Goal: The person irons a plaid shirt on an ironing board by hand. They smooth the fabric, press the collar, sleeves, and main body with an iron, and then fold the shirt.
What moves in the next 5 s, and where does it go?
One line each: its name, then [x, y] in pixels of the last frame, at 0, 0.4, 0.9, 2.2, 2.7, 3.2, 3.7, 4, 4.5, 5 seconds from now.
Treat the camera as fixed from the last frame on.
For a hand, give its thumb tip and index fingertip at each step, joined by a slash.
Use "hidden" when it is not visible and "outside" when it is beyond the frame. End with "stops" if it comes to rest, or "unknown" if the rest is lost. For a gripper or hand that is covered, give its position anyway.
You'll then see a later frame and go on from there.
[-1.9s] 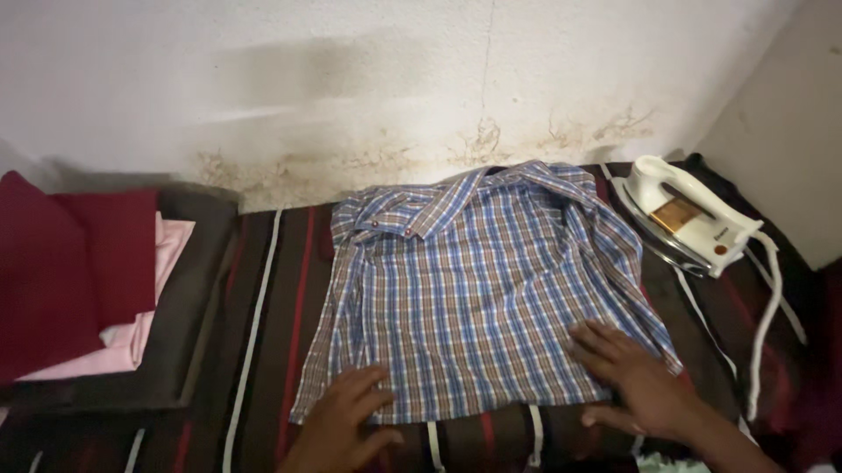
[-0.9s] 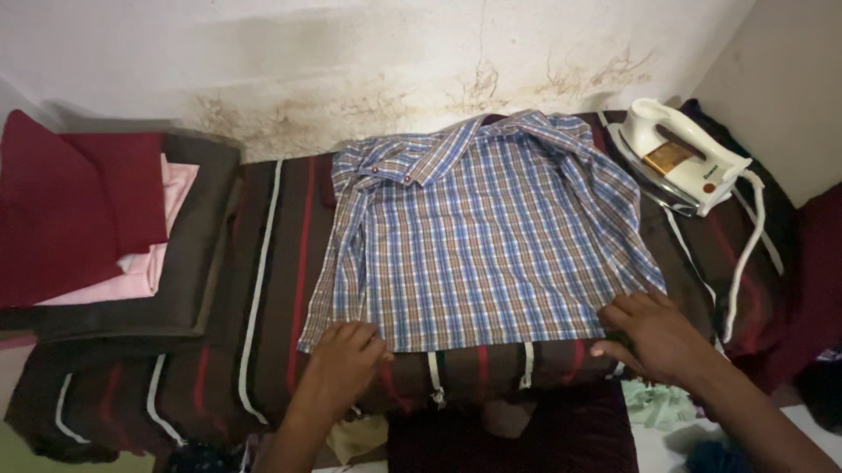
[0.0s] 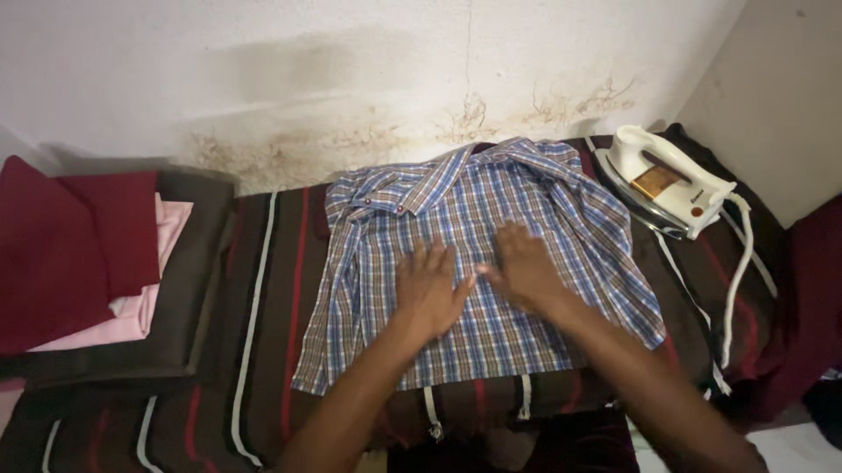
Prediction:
blue plaid shirt: [474, 267] [476, 274] [479, 286] [478, 275] [480, 283] [480, 283] [483, 273] [475, 264] [468, 274] [468, 274]
white clothes iron: [663, 184] [663, 184] [663, 184] [663, 184] [649, 186] [643, 188] [658, 193] [576, 253] [538, 220] [527, 251]
left hand: [473, 275]/[448, 243] [429, 229]/[402, 203] [435, 200]/[415, 219] [424, 215]/[406, 216] [420, 203]/[402, 210] [433, 220]/[408, 200] [423, 200]/[413, 209] [454, 208]/[443, 187] [451, 214]/[428, 198] [438, 258]/[409, 227]
right hand: [487, 267]/[503, 230] [511, 214]/[527, 187] [480, 191]/[501, 170] [499, 288]/[513, 248] [651, 158]/[679, 148] [630, 172]/[653, 175] [667, 185]/[701, 175] [572, 233]/[585, 229] [522, 196]/[547, 195] [507, 237]/[513, 224]

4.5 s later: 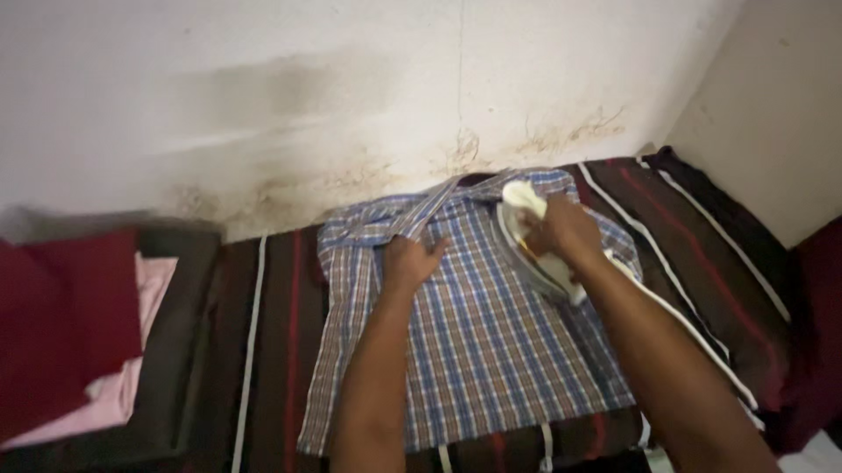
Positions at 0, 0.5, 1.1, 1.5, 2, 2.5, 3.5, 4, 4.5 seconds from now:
white clothes iron: [539, 244] [531, 281] [522, 298] [561, 373] [593, 376] [558, 382] [488, 393] [464, 378] [467, 398]
left hand: [447, 242]/[421, 224] [437, 291]/[403, 258] [458, 431]/[412, 354] [437, 405]/[393, 352] [433, 413]/[381, 362] [401, 432]/[363, 388] [369, 465]/[365, 440] [363, 457]/[362, 452] [364, 454]/[359, 449]
right hand: [522, 220]/[548, 217] [511, 269]/[515, 252] [492, 279]/[512, 273] [535, 373]/[547, 340] [571, 369]/[586, 333] [535, 385]/[545, 349] [466, 400]/[477, 358] [424, 369]/[461, 353] [438, 400]/[459, 368]

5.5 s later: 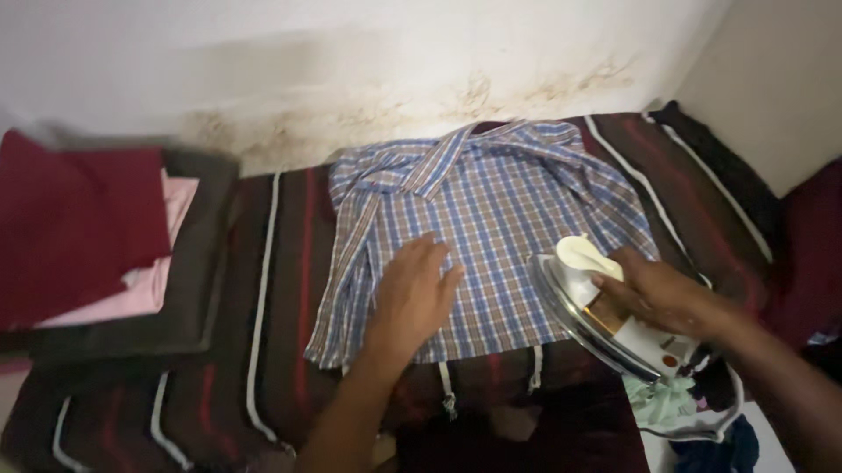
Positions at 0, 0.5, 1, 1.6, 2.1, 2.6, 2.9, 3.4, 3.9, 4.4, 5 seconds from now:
white clothes iron: [608, 310] [547, 238] [541, 203] [528, 183] [505, 176] [495, 176] [539, 172] [572, 236] [565, 203] [540, 172] [531, 175]
left hand: [456, 271]/[442, 251] [473, 233]/[451, 198] [452, 204]/[419, 174] [436, 173]/[405, 159] [420, 178]/[409, 178] [416, 175]/[411, 183] [418, 175]/[414, 183] [427, 173]/[411, 173] [435, 183]/[412, 181] [437, 175]/[418, 163] [461, 187]/[444, 184]
right hand: [592, 278]/[615, 276] [534, 201]/[561, 198] [529, 162]/[544, 160] [512, 151]/[529, 143] [492, 138]/[510, 135] [488, 148]/[498, 138] [531, 138]/[551, 137] [560, 200]/[574, 195] [555, 167]/[575, 166] [529, 138]/[540, 139] [522, 140]/[532, 146]

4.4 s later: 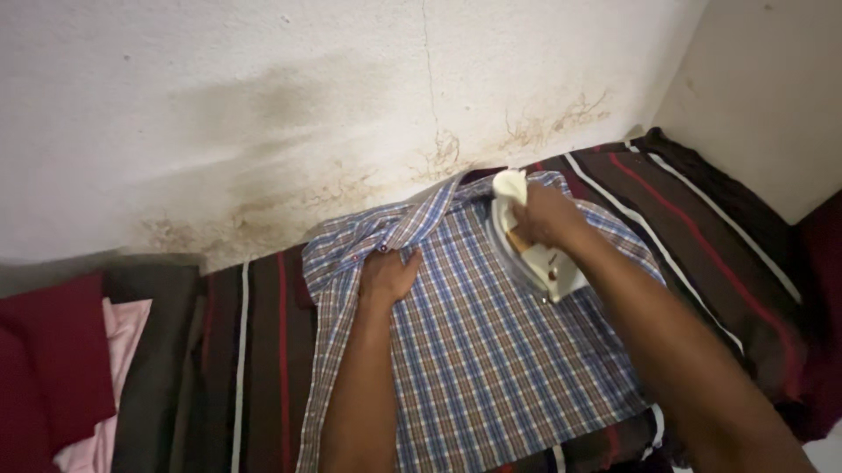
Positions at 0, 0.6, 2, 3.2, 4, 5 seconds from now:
blue plaid shirt: [463, 321] [463, 321] [463, 321] [467, 332] [484, 330] [489, 325]
white clothes iron: [529, 239] [520, 243] [525, 247] [442, 254] [414, 266] [418, 310]
left hand: [419, 251]/[397, 238] [447, 261]/[428, 256] [430, 254]/[409, 243] [360, 222]/[365, 223] [356, 286]/[335, 276] [341, 263]/[327, 265]
right hand: [511, 206]/[524, 203] [504, 208]/[516, 211] [507, 212]/[526, 202] [430, 239]/[426, 212] [398, 250]/[394, 228] [408, 302]/[407, 284]

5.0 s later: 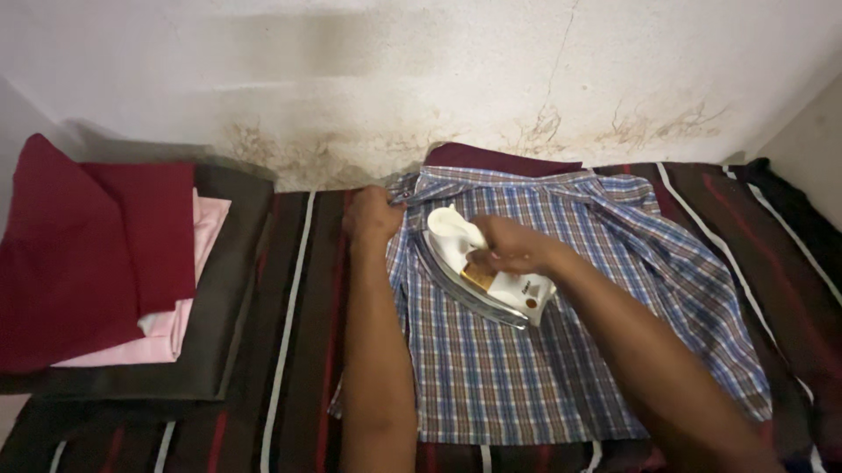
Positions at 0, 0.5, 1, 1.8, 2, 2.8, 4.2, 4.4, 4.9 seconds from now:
white clothes iron: [479, 269] [488, 292] [492, 299] [512, 362] [515, 382] [571, 398] [676, 366] [671, 357] [642, 304]
left hand: [405, 206]/[390, 206] [410, 207]/[393, 200] [413, 196]/[403, 194] [425, 439]/[423, 413] [415, 441]/[411, 433] [409, 428]/[400, 426] [501, 349]/[490, 336] [542, 286]/[531, 252] [563, 224]/[562, 202]
right hand: [472, 258]/[472, 241] [480, 280]/[481, 263] [481, 287]/[483, 268] [500, 354]/[497, 329] [513, 379]/[507, 357] [558, 395]/[548, 364] [654, 331]/[688, 315] [647, 320]/[682, 308] [623, 267]/[661, 262]

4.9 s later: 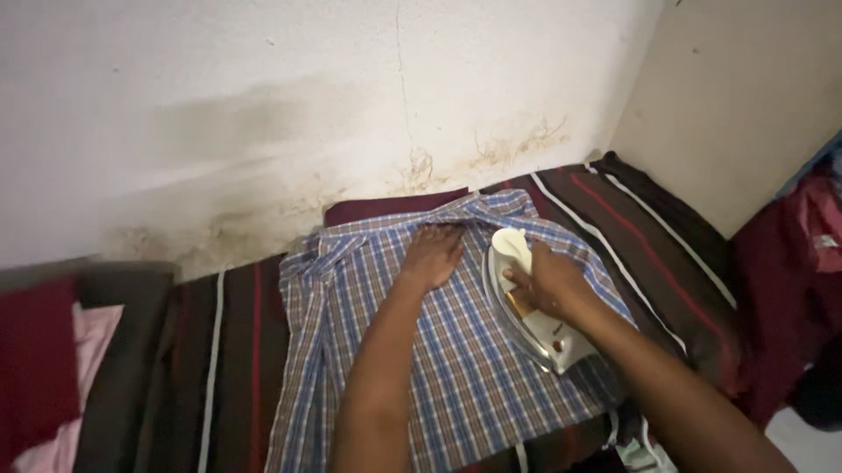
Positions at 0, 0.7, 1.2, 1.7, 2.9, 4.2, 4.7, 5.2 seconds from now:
blue plaid shirt: [441, 335] [432, 332] [430, 327] [432, 320] [431, 320] [447, 314] stops
white clothes iron: [533, 302] [507, 277] [482, 257] [477, 249] [446, 243] [403, 240] [387, 253] [386, 263]
left hand: [461, 248]/[458, 229] [435, 217]/[439, 220] [405, 219]/[402, 221] [401, 210]/[401, 206] [367, 214]/[364, 218] [318, 256]/[312, 249] [309, 252]/[306, 248] [306, 255]/[304, 247]
right hand: [508, 275]/[539, 262] [484, 249]/[509, 241] [463, 231]/[485, 222] [454, 230]/[471, 217] [428, 230]/[430, 218] [395, 235]/[392, 223] [382, 244]/[376, 236] [387, 256]/[378, 245]

